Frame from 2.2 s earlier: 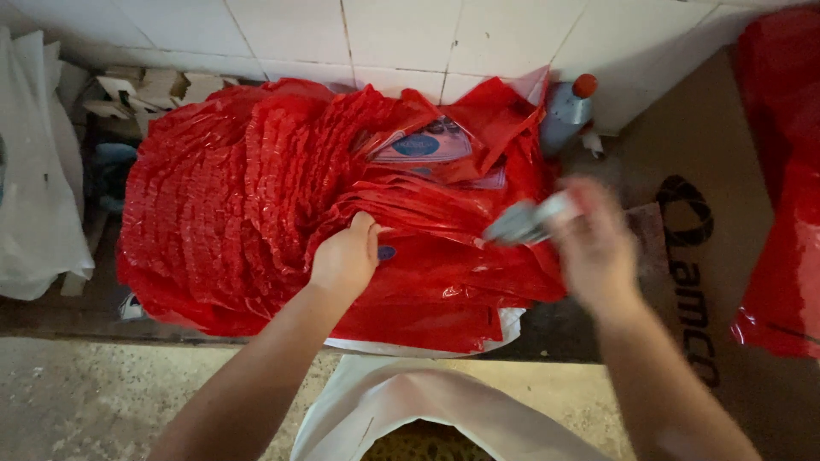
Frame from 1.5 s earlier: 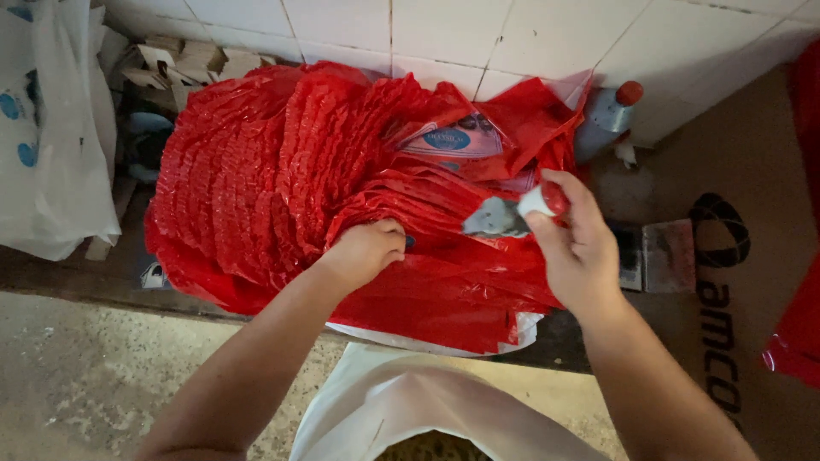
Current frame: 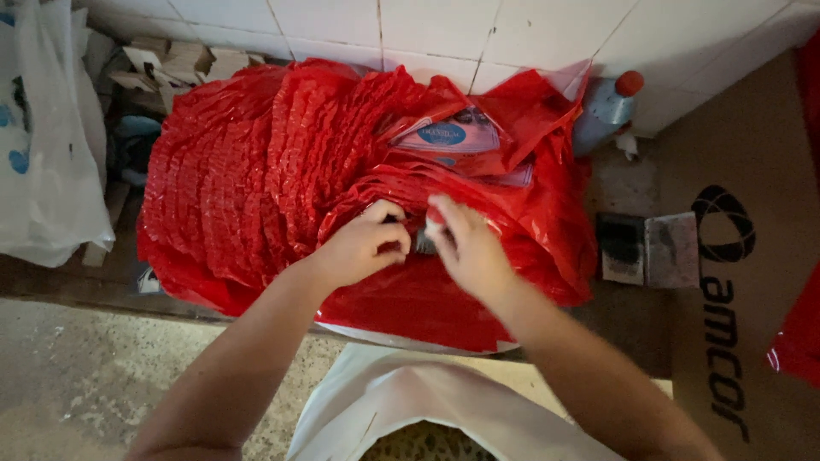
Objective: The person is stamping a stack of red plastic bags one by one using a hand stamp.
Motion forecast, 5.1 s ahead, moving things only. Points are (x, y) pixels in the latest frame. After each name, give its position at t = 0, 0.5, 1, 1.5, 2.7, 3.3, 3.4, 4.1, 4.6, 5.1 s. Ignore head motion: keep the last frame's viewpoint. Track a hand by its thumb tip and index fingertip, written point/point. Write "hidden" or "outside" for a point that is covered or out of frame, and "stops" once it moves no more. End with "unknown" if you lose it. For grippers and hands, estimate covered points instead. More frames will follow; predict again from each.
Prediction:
grey hand stamp with red and white handle: (429, 234) (475, 236) (436, 218) (677, 212) (472, 260) (520, 216) (566, 242) (416, 230) (523, 245) (421, 238)
left hand: (404, 257)/(402, 248) (397, 233)/(394, 231) (390, 247)/(392, 246) (398, 254)/(390, 223) (387, 217)/(380, 214) (389, 266)/(387, 248) (392, 258)/(389, 250) (393, 233)/(391, 214) (389, 256)/(388, 254) (385, 203)/(382, 203)
right hand: (430, 234)/(432, 198) (495, 235)/(506, 193) (435, 213)/(438, 179) (697, 223)/(722, 187) (488, 258)/(497, 216) (540, 209)/(559, 173) (594, 246)/(610, 208) (423, 235)/(426, 203) (549, 253)/(568, 211) (424, 249)/(427, 219)

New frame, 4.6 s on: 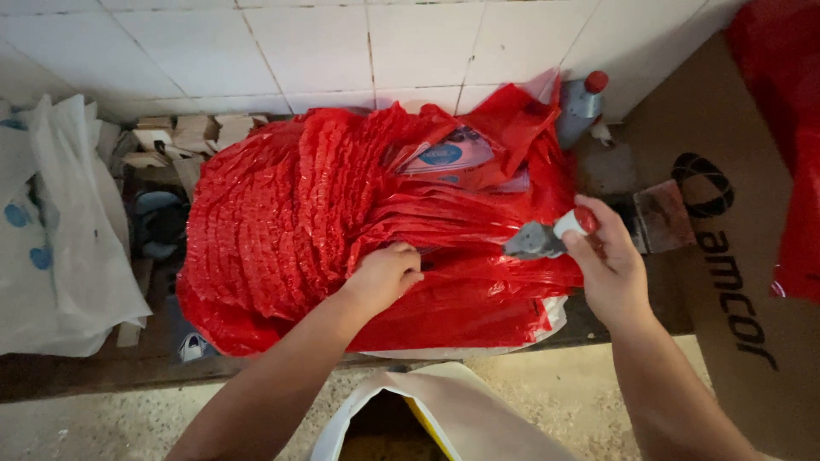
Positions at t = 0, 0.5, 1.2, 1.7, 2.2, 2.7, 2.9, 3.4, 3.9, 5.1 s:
grey hand stamp with red and white handle: (548, 236) (450, 250) (680, 187) (639, 192) (534, 229) (469, 216) (533, 212) (459, 260) (491, 210) (652, 182)
left hand: (420, 274)/(417, 272) (410, 225)/(406, 226) (410, 257)/(408, 259) (411, 251)/(406, 244) (413, 269)/(422, 224) (403, 272)/(414, 251) (409, 253)/(408, 254) (395, 240)/(397, 227) (412, 265)/(412, 260) (413, 278)/(411, 267)
right hand: (573, 237)/(581, 198) (454, 260)/(453, 232) (696, 194)/(706, 158) (651, 197)/(660, 168) (554, 226)/(560, 191) (478, 214)/(482, 178) (558, 209)/(565, 170) (469, 267)/(470, 234) (514, 204)/(521, 166) (671, 191)/(686, 155)

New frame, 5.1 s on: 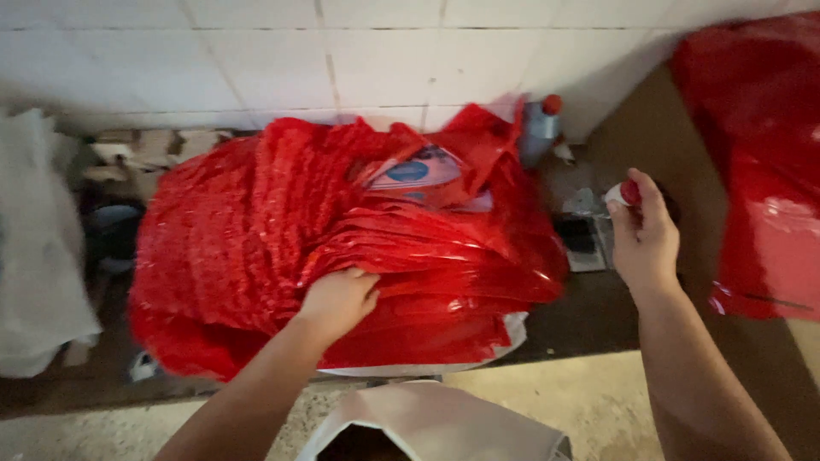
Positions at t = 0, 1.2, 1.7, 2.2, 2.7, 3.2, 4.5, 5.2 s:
grey hand stamp with red and white handle: (600, 200) (409, 267) (436, 229) (390, 254) (438, 263) (397, 251) (591, 198) (416, 235)
left hand: (376, 293)/(375, 281) (368, 290)/(368, 251) (354, 269)/(361, 273) (366, 277)/(373, 266) (359, 261)/(357, 262) (386, 304)/(382, 276) (368, 248)/(356, 251) (357, 290)/(358, 268)
right hand: (617, 209)/(630, 175) (419, 275)/(414, 240) (456, 230)/(462, 190) (394, 255)/(389, 226) (446, 266)/(447, 227) (394, 251)/(390, 218) (610, 203)/(629, 171) (433, 236)/(437, 198)

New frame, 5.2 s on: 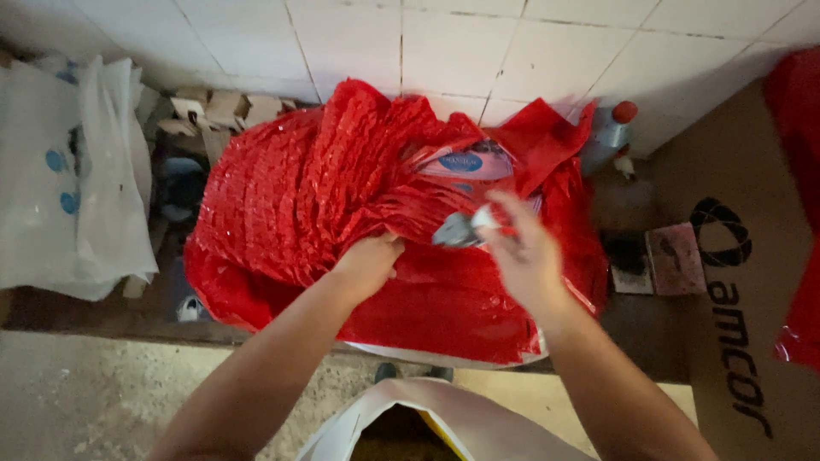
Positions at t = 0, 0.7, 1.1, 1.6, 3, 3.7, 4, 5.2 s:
grey hand stamp with red and white handle: (466, 227) (439, 252) (440, 228) (448, 252) (656, 229) (434, 252) (469, 231) (469, 232)
left hand: (394, 274)/(398, 253) (390, 231)/(385, 240) (403, 272)/(407, 256) (406, 229)/(403, 229) (416, 255)/(406, 252) (408, 265)/(413, 231) (404, 276)/(407, 263) (404, 270)/(411, 250)
right hand: (484, 231)/(494, 193) (443, 261)/(448, 227) (442, 233)/(443, 201) (457, 259)/(461, 227) (668, 238)/(682, 209) (438, 263)/(435, 233) (485, 228)/(492, 193) (487, 234)/(495, 196)

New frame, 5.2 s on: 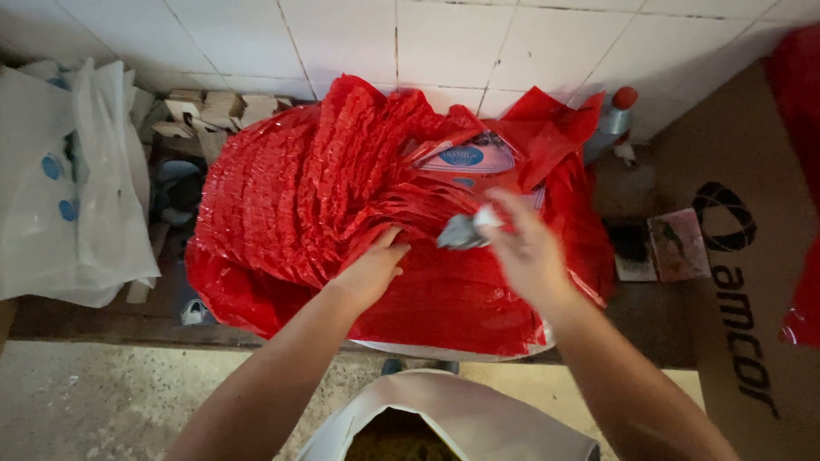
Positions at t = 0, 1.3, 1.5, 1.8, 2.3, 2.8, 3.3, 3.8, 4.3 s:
grey hand stamp with red and white handle: (469, 228) (655, 201) (472, 264) (434, 242) (513, 246) (421, 248) (555, 213) (665, 225) (662, 209)
left hand: (404, 268)/(411, 247) (401, 241)/(395, 244) (401, 235)/(398, 233) (390, 264)/(404, 239) (393, 263)/(395, 260) (400, 241)/(399, 235) (402, 278)/(406, 250) (396, 256)/(399, 248) (402, 235)/(391, 237)
right hand: (487, 229)/(494, 192) (671, 208)/(693, 172) (476, 270)/(476, 235) (434, 249)/(431, 216) (537, 244)/(546, 207) (425, 255)/(424, 228) (578, 214)/(588, 180) (671, 233)/(682, 204) (677, 218)/(692, 187)

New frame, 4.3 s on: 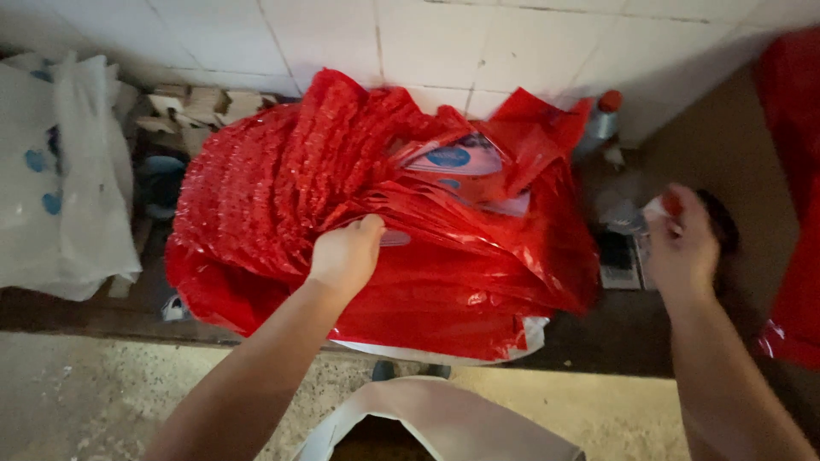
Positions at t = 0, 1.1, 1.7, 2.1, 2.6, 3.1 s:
grey hand stamp with red and white handle: (639, 214) (622, 323) (601, 313) stops
left hand: (382, 233)/(372, 235) (366, 272)/(376, 269) (380, 263)/(391, 244) (382, 270)/(389, 235) (394, 221)/(385, 236) (399, 224)/(390, 227)
right hand: (658, 223)/(673, 192) (650, 310)/(650, 300) (481, 306)/(472, 294) (447, 249)/(439, 236) (450, 287)/(436, 272) (486, 225)/(481, 217)

